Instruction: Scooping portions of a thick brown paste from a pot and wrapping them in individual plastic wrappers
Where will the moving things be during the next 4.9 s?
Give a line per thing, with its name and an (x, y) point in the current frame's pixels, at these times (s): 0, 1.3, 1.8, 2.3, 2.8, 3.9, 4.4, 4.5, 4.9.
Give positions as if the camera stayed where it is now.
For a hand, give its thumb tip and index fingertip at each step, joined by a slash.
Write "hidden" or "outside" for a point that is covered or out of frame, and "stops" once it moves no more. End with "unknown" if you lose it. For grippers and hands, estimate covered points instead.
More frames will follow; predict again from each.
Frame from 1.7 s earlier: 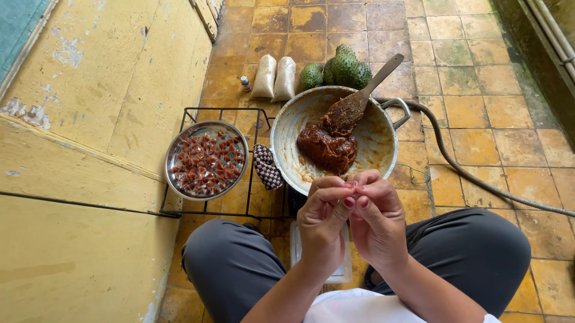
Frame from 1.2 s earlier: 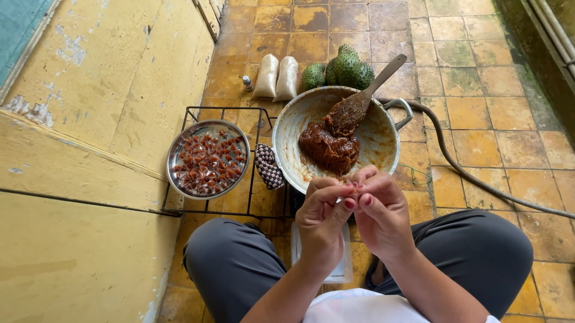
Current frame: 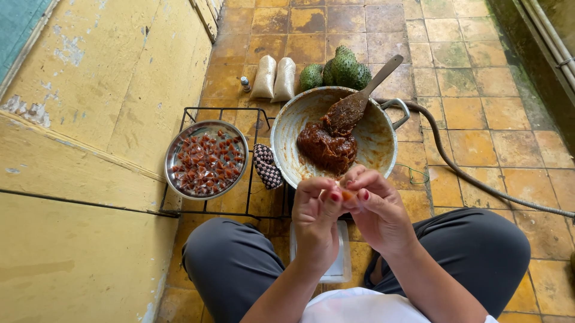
metal spoon: hidden hidden (355, 183) (346, 174) (314, 155) (323, 167) stops
small wrapped brown sweet: (348, 196) (339, 187) (189, 159) hidden hidden hidden hidden hidden hidden
left hand: (337, 196)/(332, 188) (337, 194)/(335, 188) (177, 156)/(182, 154) (259, 148)/(246, 141) (265, 181)/(260, 176) stops
right hand: (362, 193)/(356, 191) (345, 193)/(342, 191) (367, 186)/(369, 180) (367, 178)/(357, 177) (327, 171)/(318, 157) (332, 175)/(324, 168) (336, 173)/(328, 164) (335, 175)/(326, 167) (331, 177)/(325, 171)

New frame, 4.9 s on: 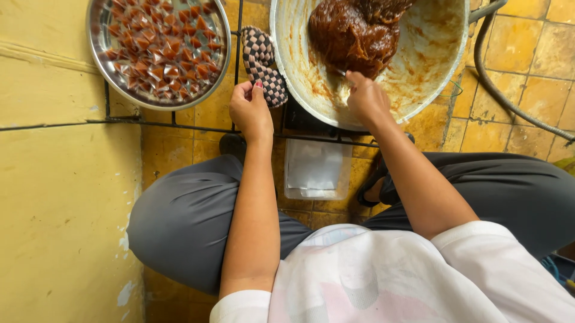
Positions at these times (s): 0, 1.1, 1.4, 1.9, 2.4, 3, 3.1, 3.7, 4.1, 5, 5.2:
metal spoon: (342, 73) (349, 76) (347, 79) (337, 87) (348, 75) (345, 75) (340, 76) (339, 84) (346, 89) (355, 104) (357, 106)
small dollop of brown paste: hidden hidden hidden hidden hidden hidden hidden (330, 91) (332, 92) (341, 104) (341, 104)
right hand: (353, 92)/(344, 80) (362, 88)/(349, 79) (359, 94)/(346, 84) (352, 101)/(340, 91) (366, 95)/(355, 84) (366, 88)/(352, 79) (362, 93)/(345, 80) (366, 96)/(348, 86) (369, 97)/(354, 89) (371, 113)/(360, 107) (371, 115)/(362, 109)

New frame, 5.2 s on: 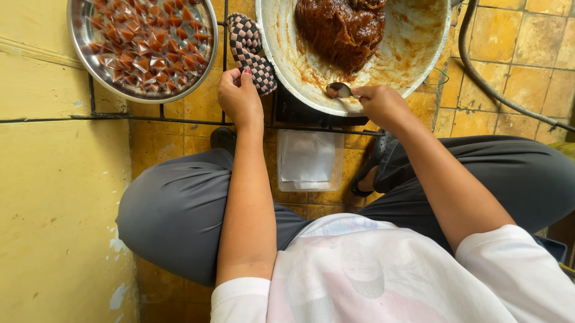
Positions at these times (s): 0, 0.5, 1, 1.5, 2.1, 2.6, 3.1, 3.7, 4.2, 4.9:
metal spoon: (347, 92) (379, 58) (402, 47) (393, 47) (406, 64) (397, 79) (305, 89) (240, 146) (313, 110) (411, 161)
clear plastic wrapper: hidden hidden hidden hidden (360, 129) (367, 133) (284, 165) (243, 186) (296, 175) (396, 154)
small dollop of brown paste: (332, 92) (360, 46) (381, 32) (370, 32) (388, 43) (381, 52) (278, 62) (207, 139) (286, 81) (390, 142)
left hand: (247, 73)/(244, 74) (292, 140)/(297, 133) (298, 167)/(298, 162) (307, 172)/(309, 172) (361, 106)/(359, 116) (361, 118)/(362, 125) (213, 200)/(211, 179) (186, 228)/(176, 204) (248, 201)/(202, 164) (405, 189)/(382, 126)
right hand: (361, 101)/(352, 95) (401, 80)/(391, 57) (421, 68)/(412, 49) (410, 70)/(400, 47) (390, 107)/(392, 93) (376, 118)/(382, 99) (296, 150)/(298, 118) (253, 178)/(245, 159) (330, 126)/(307, 140) (428, 175)/(404, 168)

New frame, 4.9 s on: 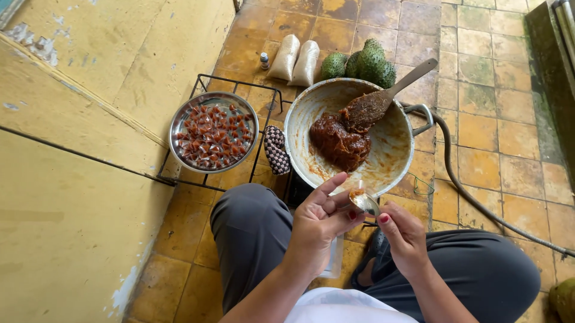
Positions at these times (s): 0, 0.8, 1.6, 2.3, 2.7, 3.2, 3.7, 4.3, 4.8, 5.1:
metal spoon: (370, 207) (377, 214) (388, 193) (368, 168) (370, 176) stops
clear plastic wrapper: (352, 192) (353, 202) (355, 201) (324, 187) (328, 181) (345, 198) (356, 207) (370, 216) (378, 226) (377, 220)
small dollop of brown paste: (356, 194) (353, 202) (355, 201) (325, 186) (329, 181) (345, 198) (356, 206) (370, 216) (378, 226) (377, 220)
left hand: (356, 211)/(346, 177) (348, 216)/(335, 177) (348, 211)/(336, 171) (311, 191)/(310, 173) (316, 188)/(317, 174) (327, 192)/(334, 190) (358, 217)/(353, 191) (354, 218)/(371, 207) (370, 233)/(374, 202) (372, 229)/(374, 207)
right hand: (381, 217)/(368, 216) (385, 220)/(377, 211) (398, 212)/(385, 210) (376, 182)/(372, 178) (354, 182)/(342, 173) (359, 201)/(351, 190) (373, 205)/(359, 187) (388, 209)/(385, 208) (397, 214)/(388, 198) (384, 222)/(370, 197)

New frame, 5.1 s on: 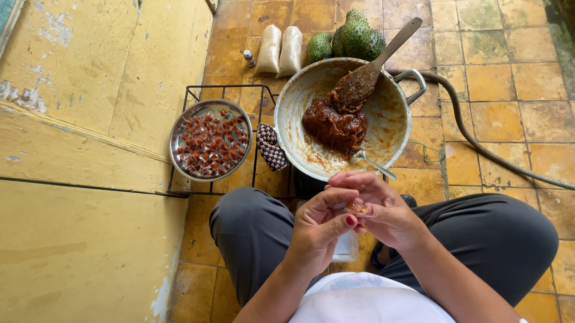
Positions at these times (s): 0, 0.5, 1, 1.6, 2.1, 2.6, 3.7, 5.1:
clear plastic wrapper: (358, 208) (352, 202) (348, 195) (349, 214) (343, 198) (343, 197) (342, 203) (342, 193)
small dollop of brown paste: (358, 208) (352, 202) (348, 195) (348, 212) (343, 197) (344, 197) (342, 203) (342, 193)
left hand: (354, 218)/(355, 196) (349, 208)/(355, 193) (338, 201)/(345, 185) (341, 205)/(347, 200) (330, 194)/(332, 184) (331, 199)/(332, 186) (339, 216)/(334, 213) (342, 209)/(336, 205)
right hand: (365, 209)/(349, 186) (361, 201)/(329, 180) (355, 201)/(355, 193) (360, 200)/(357, 205) (352, 210)/(348, 188) (351, 205)/(347, 189) (352, 217)/(348, 210) (357, 204)/(346, 196)

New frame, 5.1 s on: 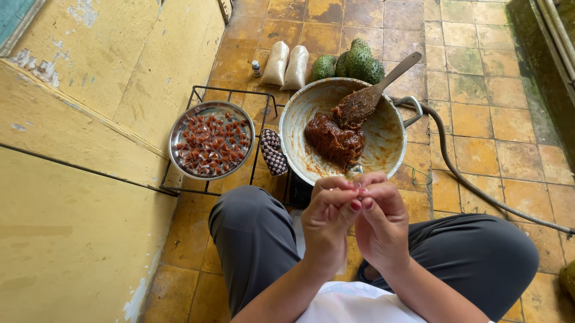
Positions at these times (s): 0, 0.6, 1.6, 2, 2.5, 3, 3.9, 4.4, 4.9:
clear plastic wrapper: (359, 190) (342, 181) (358, 194) (360, 200) (352, 194) (182, 157) hidden hidden hidden
small dollop of brown paste: (359, 190) (342, 182) (358, 194) (360, 200) (352, 194) (182, 157) hidden hidden hidden
left hand: (359, 205)/(354, 200) (335, 185)/(334, 170) (354, 205)/(353, 196) (357, 214)/(354, 208) (349, 204)/(346, 199) (178, 156)/(179, 153) (208, 182)/(203, 182) (200, 172)/(205, 174) (242, 182)/(220, 162)
right hand: (374, 201)/(363, 193) (351, 184)/(350, 176) (365, 204)/(363, 197) (369, 212)/(367, 207) (360, 205)/(360, 200) (382, 197)/(377, 187) (327, 225)/(319, 217) (314, 213)/(304, 199) (389, 193)/(383, 185)

